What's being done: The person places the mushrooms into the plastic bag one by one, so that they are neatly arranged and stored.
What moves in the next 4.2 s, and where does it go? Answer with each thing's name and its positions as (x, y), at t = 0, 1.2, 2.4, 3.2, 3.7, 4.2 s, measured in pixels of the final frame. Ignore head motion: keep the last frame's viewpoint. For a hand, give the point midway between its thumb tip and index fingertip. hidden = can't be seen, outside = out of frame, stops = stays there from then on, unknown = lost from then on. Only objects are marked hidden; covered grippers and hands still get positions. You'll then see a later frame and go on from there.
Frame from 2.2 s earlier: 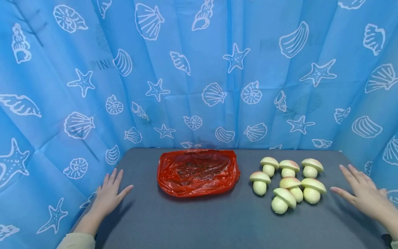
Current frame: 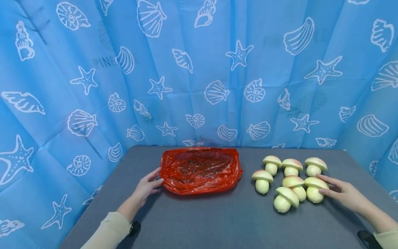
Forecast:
pale toy mushroom: (315, 190) (318, 178) (291, 165) (271, 160) (260, 158) (249, 156)
right hand: (319, 181) (327, 169) (297, 157) (279, 153) (267, 150) (256, 149)

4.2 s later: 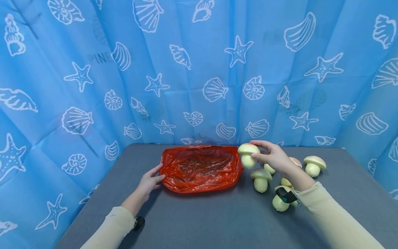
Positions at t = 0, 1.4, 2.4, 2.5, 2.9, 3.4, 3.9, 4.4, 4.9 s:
pale toy mushroom: (248, 155) (221, 153) (192, 156) (190, 157) (182, 160) (181, 161) (184, 162) stops
right hand: (255, 148) (226, 146) (196, 149) (194, 150) (186, 154) (186, 155) (190, 157) (192, 159) (194, 158)

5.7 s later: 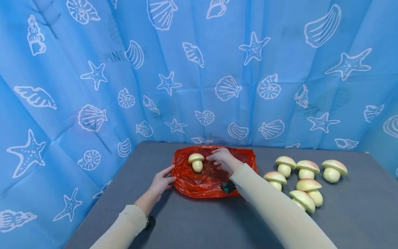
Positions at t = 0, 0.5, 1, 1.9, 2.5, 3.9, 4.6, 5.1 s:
right hand: (213, 156) (227, 154) (239, 153) (265, 152) (288, 156) (325, 176) (319, 178) (317, 180)

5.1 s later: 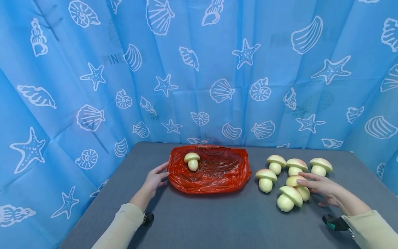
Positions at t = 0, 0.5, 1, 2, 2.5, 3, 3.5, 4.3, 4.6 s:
pale toy mushroom: (299, 187) (299, 187) (301, 186) (302, 176) (294, 172) (284, 169) (275, 167) (259, 165) (254, 166)
right hand: (304, 176) (304, 177) (306, 176) (309, 165) (301, 162) (293, 160) (283, 159) (265, 158) (261, 158)

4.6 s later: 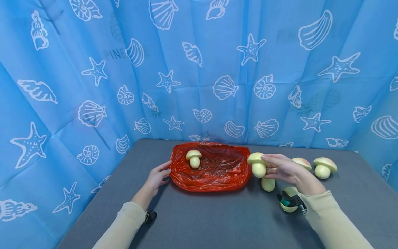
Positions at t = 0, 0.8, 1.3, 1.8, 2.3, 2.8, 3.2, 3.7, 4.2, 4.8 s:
pale toy mushroom: (257, 165) (247, 163) (240, 162) (231, 163) (219, 165) (211, 165) (202, 165) (190, 169) (185, 169) (186, 170)
right hand: (264, 157) (254, 155) (247, 155) (237, 155) (226, 158) (219, 159) (209, 159) (196, 163) (194, 166) (202, 167)

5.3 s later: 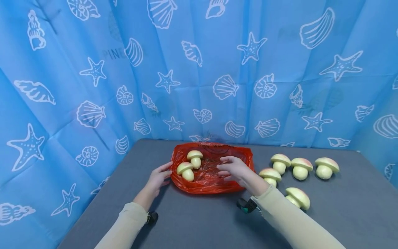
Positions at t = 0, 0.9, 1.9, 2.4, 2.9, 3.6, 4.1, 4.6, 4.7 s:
pale toy mushroom: (297, 199) (297, 199) (297, 199) (297, 199) (297, 199) (296, 201) (298, 202) (294, 190) (292, 188)
right hand: (222, 163) (259, 160) (288, 167) (294, 182) (297, 188) (299, 193) (301, 194) (297, 180) (293, 177)

